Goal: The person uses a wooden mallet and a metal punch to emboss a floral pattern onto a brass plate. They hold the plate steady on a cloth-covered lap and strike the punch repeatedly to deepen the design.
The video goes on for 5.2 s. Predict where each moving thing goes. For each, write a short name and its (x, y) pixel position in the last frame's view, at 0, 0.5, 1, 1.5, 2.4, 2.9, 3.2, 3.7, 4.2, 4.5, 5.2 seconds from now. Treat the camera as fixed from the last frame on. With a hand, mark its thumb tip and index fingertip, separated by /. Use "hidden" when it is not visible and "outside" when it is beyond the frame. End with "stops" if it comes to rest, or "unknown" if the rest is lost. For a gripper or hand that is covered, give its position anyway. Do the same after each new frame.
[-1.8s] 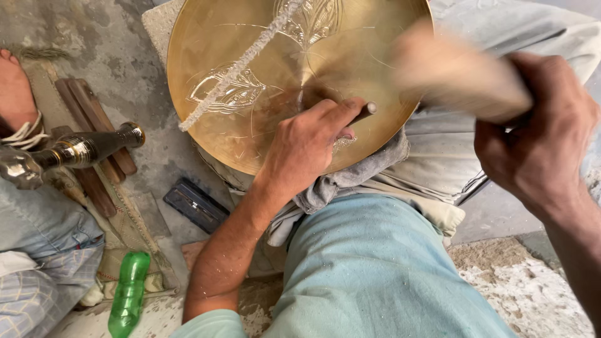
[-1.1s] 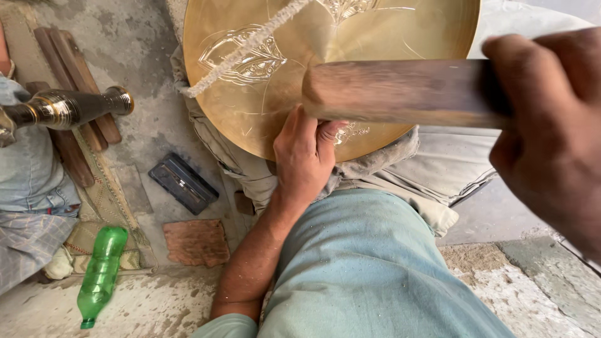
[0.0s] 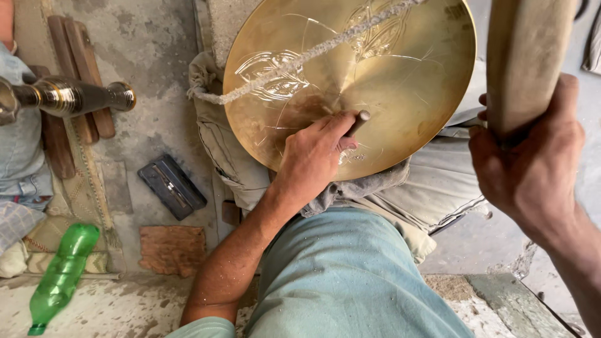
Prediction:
flat wooden mallet: (526, 66) (377, 96) (281, 175) (414, 115) (419, 106) (402, 97) (463, 53) (409, 61) (326, 146) (319, 156) (416, 133)
slim metal punch: (358, 122) (320, 140) (355, 128) (352, 130) (347, 135) (335, 131) (331, 128) (327, 133) (333, 136) (336, 137) (344, 141)
left hand: (358, 139)/(359, 114) (340, 146)/(328, 143) (333, 161)/(327, 156) (351, 141)/(338, 127) (355, 144)/(348, 121) (345, 138)/(335, 119) (344, 139)/(333, 129) (344, 145)/(329, 138) (328, 166)/(328, 159) (334, 175)/(327, 164) (348, 152)/(344, 135)
right hand: (486, 113)/(516, 77) (459, 116)/(447, 60) (393, 135)/(354, 81) (503, 134)/(472, 91) (503, 127)/(487, 74) (482, 110)/(460, 54) (474, 116)/(463, 53) (464, 107)/(429, 68) (444, 139)/(395, 82) (435, 132)/(395, 70) (483, 162)/(485, 115)

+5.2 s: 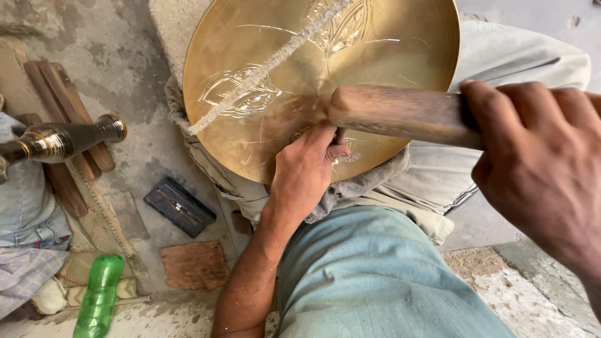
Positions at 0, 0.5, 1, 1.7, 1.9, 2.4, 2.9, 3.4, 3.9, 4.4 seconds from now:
flat wooden mallet: (413, 115) (496, 138) (487, 94) (425, 145) (456, 124) (403, 109) (339, 115) (317, 90) (430, 91) (451, 112)
slim metal punch: (339, 135) (382, 140) (334, 132) (321, 130) (330, 132) (337, 137) (321, 141) (306, 145) (349, 125) (363, 126)
left hand: (345, 146)/(338, 129) (353, 143)/(383, 131) (343, 148)/(332, 115) (332, 140)/(317, 134) (339, 151)/(327, 123) (342, 144)/(335, 127) (332, 148)/(311, 143) (331, 147)/(309, 150) (348, 140)/(342, 126) (351, 140)/(356, 121)
right hand: (491, 134)/(486, 84) (485, 173)/(510, 141) (513, 139)/(515, 94) (510, 149)/(475, 99) (513, 151)/(501, 101) (493, 123)/(471, 78) (452, 93)/(398, 69) (440, 80)/(376, 62) (515, 89)/(492, 60) (524, 129)/(504, 96)

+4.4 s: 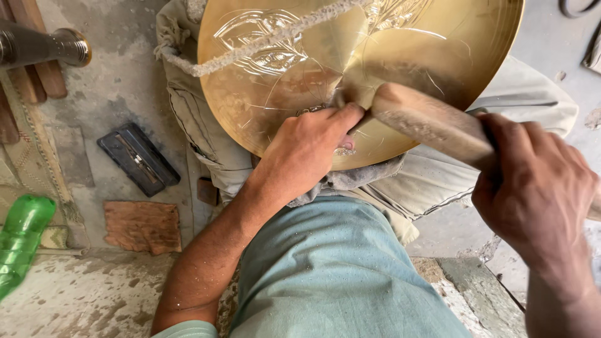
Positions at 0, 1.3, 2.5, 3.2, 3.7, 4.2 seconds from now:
flat wooden mallet: (443, 130) (475, 166) (483, 145) (475, 133) (472, 130) (498, 142)
slim metal punch: (362, 121) (371, 150) hidden hidden (212, 141) (339, 99)
left hand: (347, 132)/(356, 114) (341, 145)/(366, 141) (218, 151)/(212, 141) (194, 142)/(187, 137) (238, 154)/(225, 135) (354, 112)/(345, 85)
right hand: (502, 161)/(496, 126) (438, 193)/(467, 177) (447, 144)/(475, 140) (441, 141)/(465, 143) (436, 148)/(459, 147) (450, 169)/(482, 152)

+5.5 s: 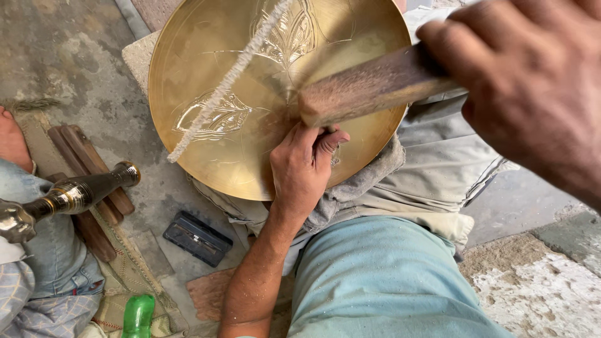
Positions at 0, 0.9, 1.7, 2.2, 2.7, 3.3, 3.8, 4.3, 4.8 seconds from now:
flat wooden mallet: (380, 84) (417, 85) (521, 33) (529, 59) (444, 156) (444, 74) (496, 70) (513, 97) (521, 134)
slim metal punch: (331, 130) hidden (349, 124) (352, 129) (363, 137) (330, 135) (336, 137) (344, 142) (353, 150)
left hand: (348, 133)/(333, 121) (350, 137)/(330, 124) (354, 139)/(349, 113) (352, 144)/(352, 120) (358, 156)/(361, 138) (341, 149)/(329, 128) (344, 154)/(335, 128) (344, 160)/(345, 133) (338, 159)/(352, 143)
right hand: (468, 65)/(437, 26) (494, 77)/(461, 32) (475, 94)/(496, 54) (476, 123)/(510, 87) (471, 173)/(471, 138) (460, 107)/(482, 58) (468, 123)/(518, 91) (477, 141)/(517, 113) (469, 166)/(511, 144)

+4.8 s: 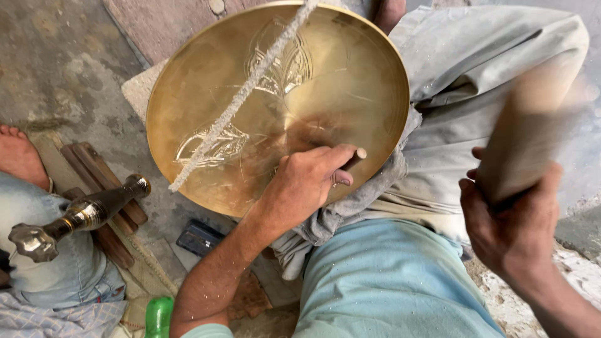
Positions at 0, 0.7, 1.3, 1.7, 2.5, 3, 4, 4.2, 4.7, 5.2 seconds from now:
flat wooden mallet: (526, 141) (508, 171) (430, 167) (520, 114) (423, 49) (525, 74) (435, 111) (434, 125) (425, 126) (442, 135)
slim metal punch: (355, 159) (363, 168) (351, 166) (333, 161) (312, 151) (356, 143) (355, 147) (353, 149) (352, 150) (361, 150)
left hand: (340, 168)/(353, 152) (342, 178)/(363, 163) (339, 173)/(351, 161) (338, 179)/(333, 156) (334, 152)/(322, 140) (371, 152)/(356, 132) (371, 154)/(356, 135) (369, 154)/(356, 133) (367, 159)/(356, 137) (370, 164)/(362, 142)
right hand: (473, 173)/(515, 150) (469, 197)/(500, 174) (465, 188)/(475, 149) (460, 181)/(513, 150) (417, 103)/(461, 57) (496, 136)/(540, 79) (513, 117)/(493, 73) (500, 120)/(487, 89) (487, 127)/(485, 94) (507, 156)/(498, 107)

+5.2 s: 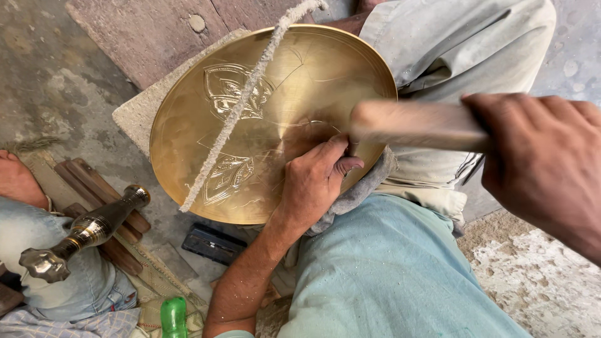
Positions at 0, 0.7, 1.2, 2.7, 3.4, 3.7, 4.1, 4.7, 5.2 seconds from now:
flat wooden mallet: (427, 126) (446, 151) (449, 157) (491, 96) (366, 110) (382, 95) (448, 77) (370, 95) (363, 106)
slim metal punch: (351, 146) (358, 155) (364, 162) (305, 128) (328, 120) (339, 116) (338, 117) (335, 125) (326, 131)
left hand: (361, 159)/(351, 138) (354, 164)/(362, 143) (357, 173)/(359, 160) (328, 140)/(312, 119) (334, 130)/(347, 117) (327, 129)/(343, 106) (324, 130)/(338, 107) (333, 131)/(339, 109) (324, 134)/(333, 117)
right hand: (489, 142)/(478, 96) (487, 160)/(475, 129) (495, 165)/(483, 138) (465, 138)/(498, 115) (411, 144)/(433, 123) (409, 131)/(435, 107) (408, 123)/(433, 108) (420, 121)/(435, 110) (430, 115)/(434, 102)

